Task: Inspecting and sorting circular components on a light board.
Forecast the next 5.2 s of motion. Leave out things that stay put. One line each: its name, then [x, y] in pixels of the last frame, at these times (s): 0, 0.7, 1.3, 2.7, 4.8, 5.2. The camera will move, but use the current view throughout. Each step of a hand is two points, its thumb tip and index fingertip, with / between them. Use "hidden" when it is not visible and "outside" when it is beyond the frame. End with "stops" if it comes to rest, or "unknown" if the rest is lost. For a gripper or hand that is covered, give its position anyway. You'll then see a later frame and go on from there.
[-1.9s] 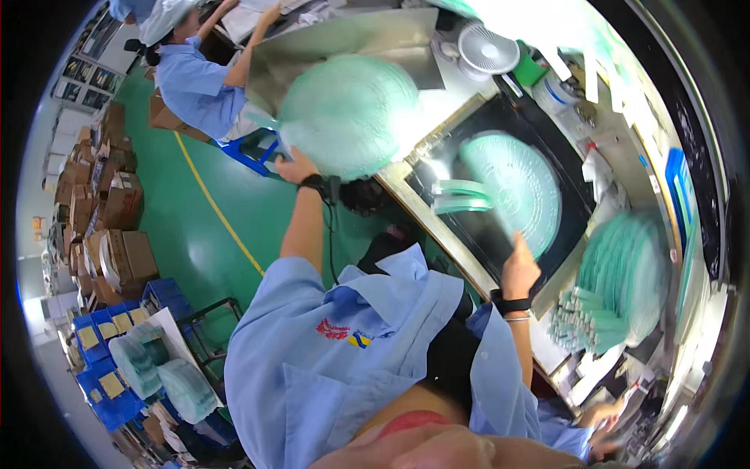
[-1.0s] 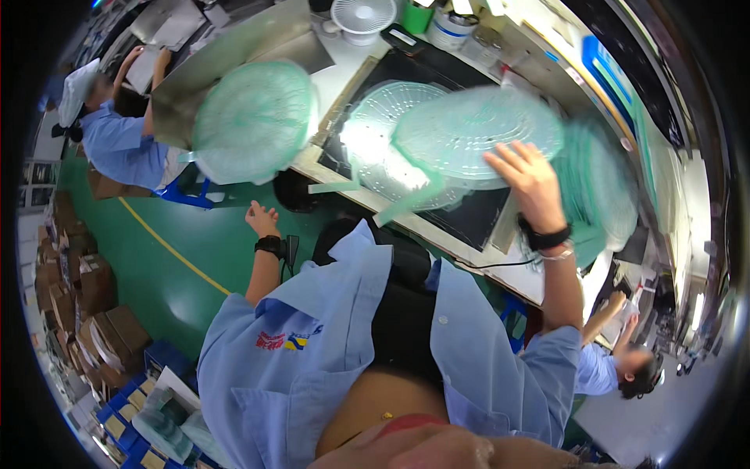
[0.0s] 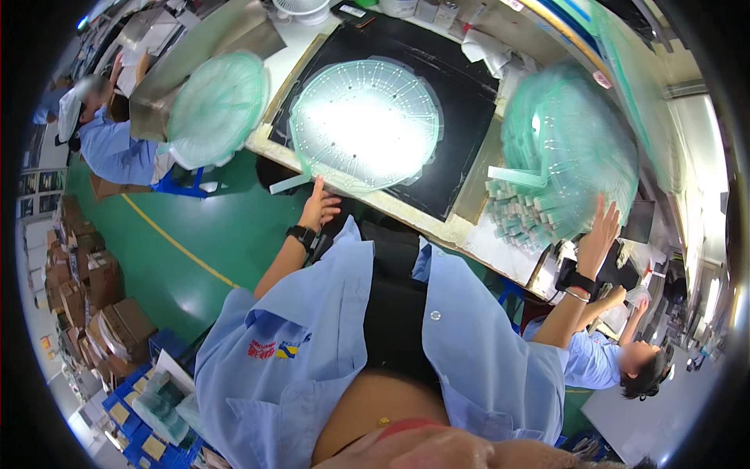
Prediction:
translucent green circuit disc: [366, 124] [257, 117] [222, 111] [214, 110] stops
translucent green circuit disc: [582, 152] [435, 81] [354, 116] [364, 129] [342, 119] [335, 118]
translucent green circuit disc: hidden hidden hidden [582, 138] [494, 112] [475, 93]
left hand: [318, 177]/[334, 193] [214, 166]/[219, 160] [197, 153]/[204, 168] [326, 176]/[338, 191] [320, 174]/[331, 195] [296, 168]/[305, 174]
right hand: [599, 232]/[602, 195] [461, 166]/[441, 131] [370, 192]/[357, 167] [612, 224]/[617, 184] [505, 182]/[510, 170] [479, 162]/[484, 147]

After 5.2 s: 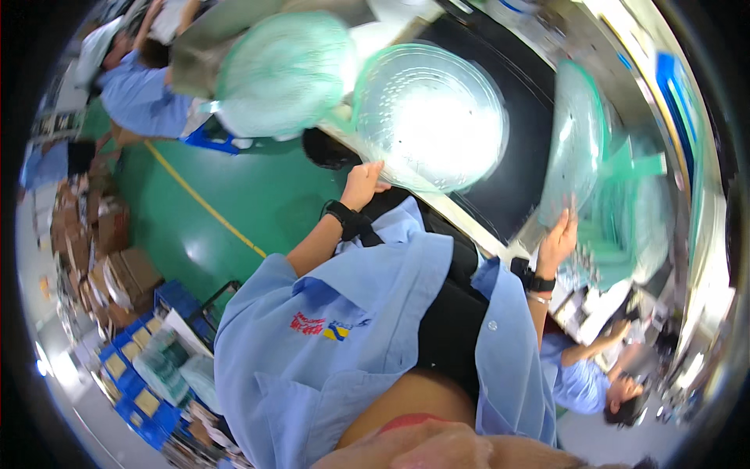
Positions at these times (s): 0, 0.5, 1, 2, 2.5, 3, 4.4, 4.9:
translucent green circuit disc: [430, 118] [289, 78] [292, 76] [284, 73] [285, 74] [285, 74] hidden hidden
translucent green circuit disc: [577, 147] [468, 137] [468, 136] [468, 136] [468, 136] [469, 137] [284, 76] [283, 74]
translucent green circuit disc: hidden hidden hidden hidden hidden [636, 205] [467, 132] [460, 130]
left hand: [376, 160]/[380, 166] [241, 122]/[226, 136] [274, 125]/[283, 136] [360, 70]/[344, 45] [355, 140]/[355, 132] [425, 190]/[412, 198] [260, 112]/[229, 131] [330, 185]/[331, 180]
right hand: [563, 211]/[569, 197] [459, 213]/[456, 191] [462, 212]/[457, 188] [459, 213]/[455, 191] [589, 246]/[600, 226] [640, 277]/[657, 245] [446, 201]/[441, 172] [614, 247]/[628, 224]

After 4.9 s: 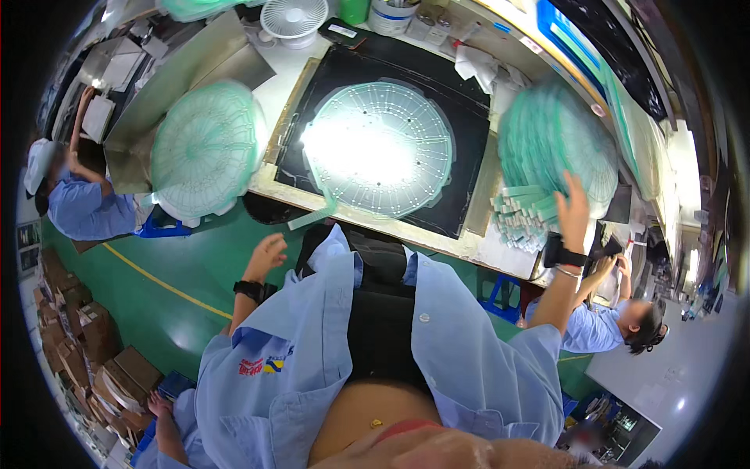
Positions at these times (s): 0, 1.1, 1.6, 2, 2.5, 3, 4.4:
translucent green circuit disc: [380, 149] [376, 159] [211, 158] [211, 151] [203, 151] [209, 151] hidden
translucent green circuit disc: [572, 147] [571, 153] [438, 123] [395, 151] [389, 149] [387, 150] [211, 153]
translucent green circuit disc: hidden hidden hidden hidden hidden [571, 155] [373, 155]
left hand: [278, 240]/[279, 235] [345, 212]/[346, 219] [181, 209]/[185, 205] [207, 198]/[205, 215] [200, 200]/[216, 201] [330, 237]/[328, 240] [186, 209]/[181, 225]
right hand: [559, 198]/[565, 172] [586, 232]/[589, 204] [442, 188]/[432, 162] [391, 229]/[377, 197] [396, 224]/[390, 194] [592, 221]/[604, 187] [389, 225]/[375, 200]

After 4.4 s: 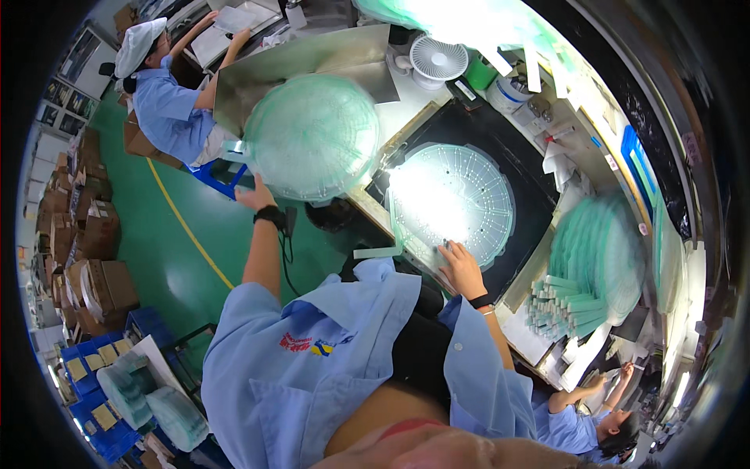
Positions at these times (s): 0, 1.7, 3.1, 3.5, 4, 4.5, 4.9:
translucent green circuit disc: [451, 208] [447, 208] [307, 135] [308, 133] [309, 131] [318, 133] [318, 133]
translucent green circuit disc: hidden [609, 260] [475, 215] [460, 204] [457, 203] [454, 201] [451, 205]
left hand: [260, 173]/[246, 185] [395, 246]/[394, 252] [241, 160]/[232, 172] [275, 158]/[243, 166] [270, 165]/[278, 175] [383, 257]/[384, 256] [412, 240]/[402, 246]
right hand: [441, 272]/[440, 246] [611, 326]/[627, 302] [451, 268]/[450, 246] [438, 267]/[438, 246] [439, 268]/[438, 247] [588, 296]/[600, 280] [606, 327]/[627, 299]

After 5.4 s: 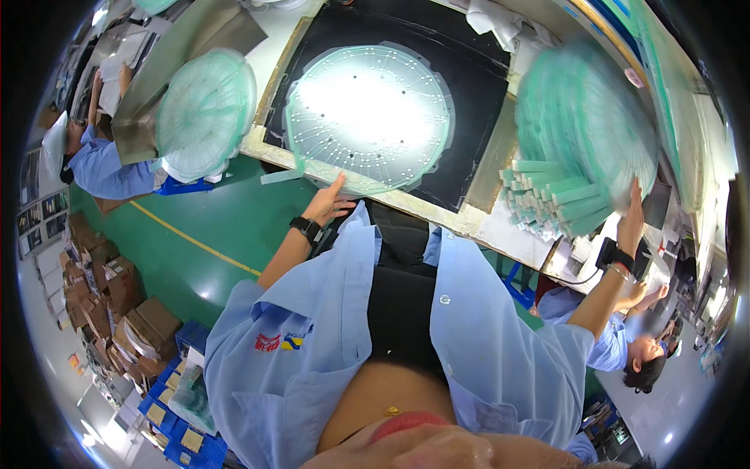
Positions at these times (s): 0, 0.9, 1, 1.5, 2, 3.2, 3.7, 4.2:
translucent green circuit disc: [368, 118] [212, 112] [210, 113] [206, 114] [205, 115] hidden hidden hidden
translucent green circuit disc: [601, 123] [331, 109] [317, 108] [315, 110] [351, 115] [179, 127] [192, 178] [192, 178]
translucent green circuit disc: hidden hidden hidden hidden [603, 129] [369, 105] stops
left hand: [343, 175]/[352, 188] [189, 159]/[182, 171] [190, 162]/[177, 183] [195, 169]/[206, 169] [330, 175]/[332, 183] [191, 161]/[179, 184] [338, 142]/[326, 126] [375, 150]/[366, 132]
right hand: [631, 216]/[636, 179] [372, 174]/[358, 154] [361, 186]/[346, 164] [379, 181]/[374, 151] [633, 228]/[647, 183] [369, 189]/[349, 165] [354, 172]/[343, 151] [374, 156]/[376, 131]

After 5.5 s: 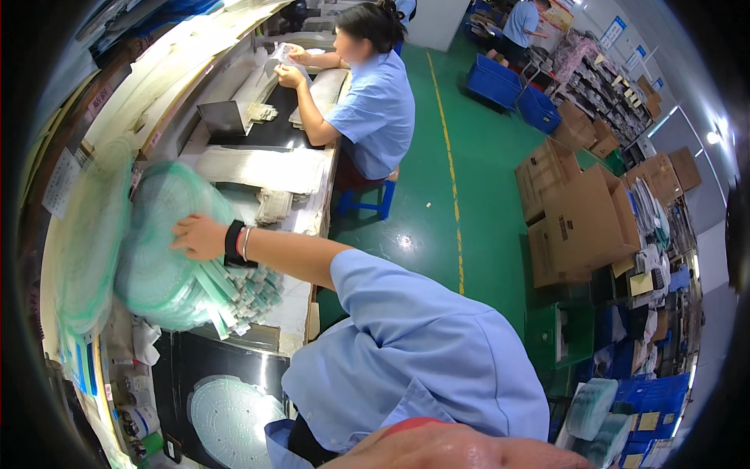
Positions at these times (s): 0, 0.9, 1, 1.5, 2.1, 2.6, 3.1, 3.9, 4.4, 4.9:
translucent green circuit disc: [238, 423] [238, 423] [238, 423] [238, 423] [249, 427] outside outside outside outside outside
translucent green circuit disc: [168, 244] [168, 244] [168, 244] [163, 238] [161, 261] [164, 369] [242, 424] [248, 425] stops
left hand: [278, 400]/[274, 402] [290, 419]/[287, 417] [294, 423]/[291, 422] [318, 445]/[321, 438] [293, 447]/[304, 430] outside outside outside outside outside
right hand: [191, 256]/[174, 250] [199, 232]/[184, 240] [198, 231]/[188, 235] [206, 207]/[192, 214] [182, 254]/[167, 256] [217, 375]/[206, 389] [300, 420]/[285, 432] [298, 414]/[288, 429] [302, 417]/[289, 432] [269, 385]/[255, 394]

